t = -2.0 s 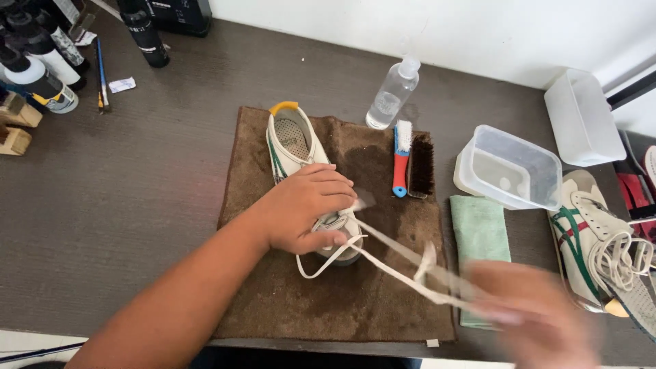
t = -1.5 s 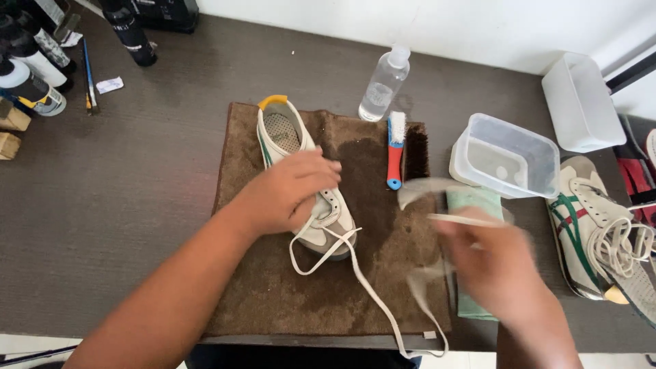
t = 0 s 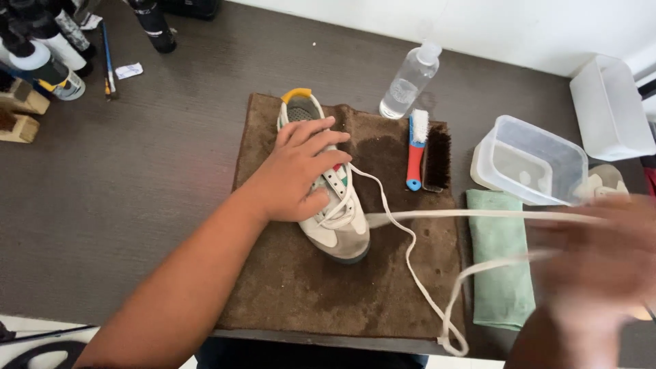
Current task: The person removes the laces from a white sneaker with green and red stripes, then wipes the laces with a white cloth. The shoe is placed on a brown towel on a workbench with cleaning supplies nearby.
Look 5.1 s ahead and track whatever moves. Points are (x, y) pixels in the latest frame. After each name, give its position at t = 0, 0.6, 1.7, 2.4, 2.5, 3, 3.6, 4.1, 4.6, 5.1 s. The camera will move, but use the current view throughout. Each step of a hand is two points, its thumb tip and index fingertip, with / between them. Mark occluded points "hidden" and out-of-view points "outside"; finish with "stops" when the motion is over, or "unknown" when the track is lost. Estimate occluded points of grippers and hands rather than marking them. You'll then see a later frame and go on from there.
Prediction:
white shoelace: (451, 241) (375, 203) (378, 210) (380, 215) (382, 214) (364, 194) (374, 200) (399, 231) (406, 240) (394, 240)
left hand: (322, 192)/(349, 162) (323, 189)/(347, 161) (320, 179)/(316, 185) (329, 178)/(317, 189) (329, 180)/(317, 189) (320, 215)/(316, 212) (319, 207)/(316, 212) (324, 207)/(313, 211) (344, 196)/(337, 194) (408, 279)/(424, 196)
right hand: (572, 240)/(562, 226) (334, 245)/(340, 227) (334, 240)/(335, 234) (325, 253)/(333, 259) (314, 265)/(319, 264) (349, 229)/(347, 210) (332, 223)/(347, 223) (311, 286)/(340, 290) (399, 240)/(411, 230) (400, 247)/(406, 244)

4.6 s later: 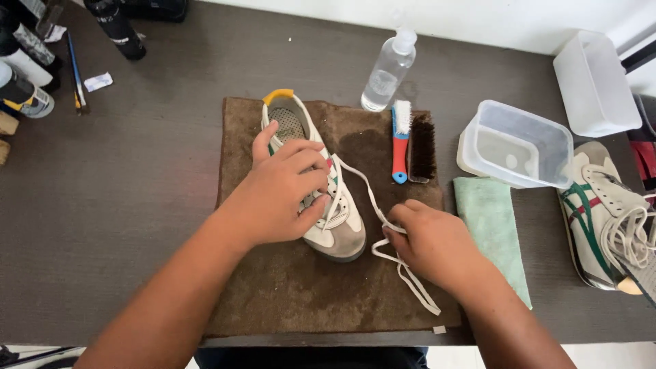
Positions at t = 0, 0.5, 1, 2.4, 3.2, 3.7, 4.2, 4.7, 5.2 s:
white shoelace: (395, 236) (376, 241) (397, 189) (400, 162) (284, 81) (323, 134) (304, 113) (376, 151) (430, 205)
left hand: (325, 199)/(318, 198) (389, 281)/(402, 195) (292, 148)/(307, 164) (291, 140)/(295, 136) outside (299, 63)/(300, 53) (270, 103)/(283, 93) (354, 110)/(378, 130) (440, 208)/(409, 216)
right hand: (388, 236)/(399, 225) (384, 246)/(390, 243) (473, 174)/(451, 175) (449, 159)/(441, 176) (409, 192)/(400, 191) (414, 200)/(415, 191) (464, 166)/(460, 166) (365, 241)/(367, 228) (421, 203)/(407, 131)

